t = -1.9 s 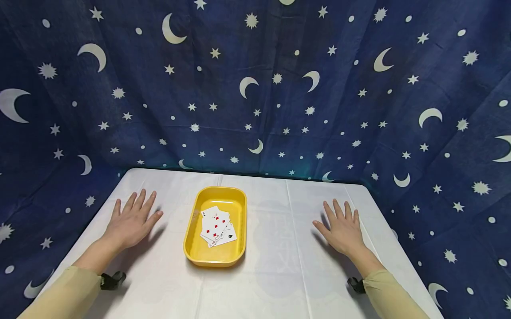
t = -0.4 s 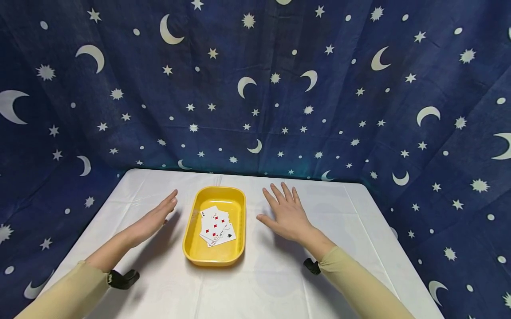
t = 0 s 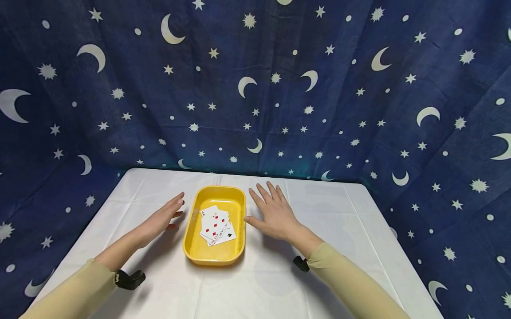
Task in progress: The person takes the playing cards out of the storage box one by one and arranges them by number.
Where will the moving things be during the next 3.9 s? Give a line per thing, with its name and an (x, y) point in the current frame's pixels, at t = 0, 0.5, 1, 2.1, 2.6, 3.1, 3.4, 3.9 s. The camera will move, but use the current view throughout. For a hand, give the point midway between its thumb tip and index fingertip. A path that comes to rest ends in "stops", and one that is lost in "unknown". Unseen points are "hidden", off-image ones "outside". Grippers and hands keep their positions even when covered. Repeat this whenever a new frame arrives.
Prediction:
five of diamonds playing card: (216, 226) (216, 226) (216, 226) (215, 225) (216, 224) (215, 223) (215, 221) (236, 205)
left hand: (184, 197) (189, 205) (192, 208) stops

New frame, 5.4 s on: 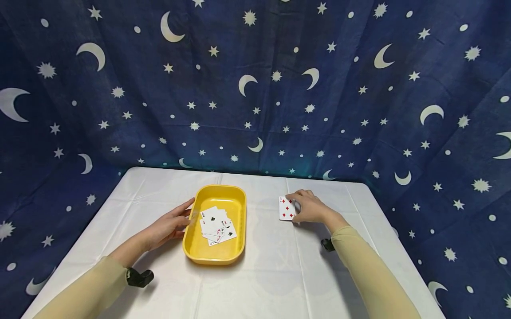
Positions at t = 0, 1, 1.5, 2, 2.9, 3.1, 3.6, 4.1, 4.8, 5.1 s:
right hand: (291, 209) (291, 211) (292, 210) (290, 206) (268, 197) (260, 198) (241, 200) (225, 207) (218, 217) (217, 218)

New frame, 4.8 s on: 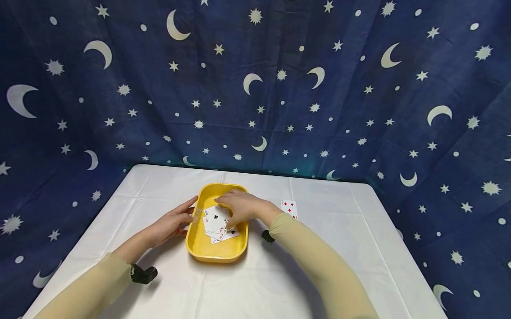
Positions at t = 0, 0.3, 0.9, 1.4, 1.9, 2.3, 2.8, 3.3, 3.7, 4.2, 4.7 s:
ace of clubs playing card: (216, 217) (216, 217) (216, 218) (216, 217) (215, 217) (215, 215) (217, 214) (222, 211) (230, 207) (246, 203) (269, 199)
right hand: (221, 215) (220, 217) (218, 219) (219, 218) (217, 218) (217, 217) (220, 216) (224, 213) (233, 209) (248, 204) (271, 202)

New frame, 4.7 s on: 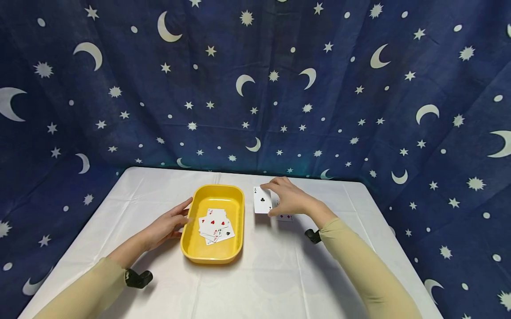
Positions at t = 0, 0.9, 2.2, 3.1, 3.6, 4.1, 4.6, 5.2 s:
ace of clubs playing card: (263, 199) (289, 203) (293, 228) (288, 237) stops
right hand: (265, 202) (293, 205) (296, 230) (292, 239) (291, 239) (291, 240) (293, 231) (264, 211)

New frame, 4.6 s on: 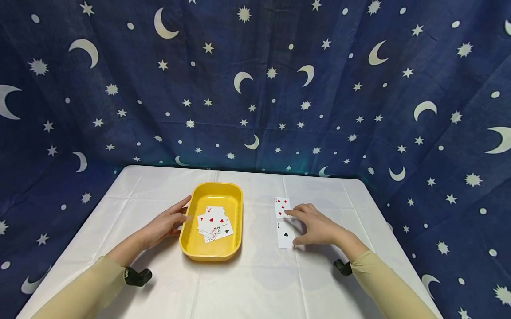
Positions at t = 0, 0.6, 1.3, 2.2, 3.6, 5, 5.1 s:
ace of hearts playing card: (211, 220) (211, 220) (211, 220) (211, 220) (219, 208) (277, 212) (280, 213)
right hand: (291, 228) (262, 208) (220, 211) (214, 225) (220, 210) (279, 213) (282, 215)

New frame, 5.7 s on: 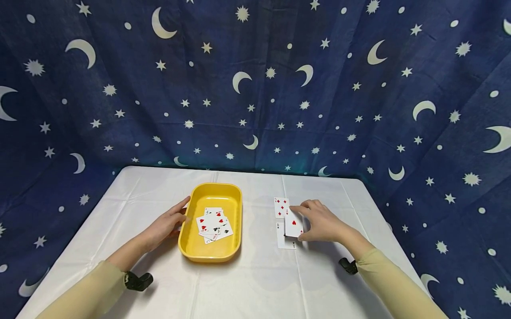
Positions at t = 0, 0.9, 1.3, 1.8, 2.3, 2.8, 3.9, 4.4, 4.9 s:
ace of hearts playing card: (294, 222) (309, 235) (308, 235) (308, 236) (308, 236) (308, 236) hidden hidden hidden
right hand: (297, 224) (312, 236) (312, 237) (312, 237) (312, 237) (304, 223) (246, 205) (223, 207) (217, 217)

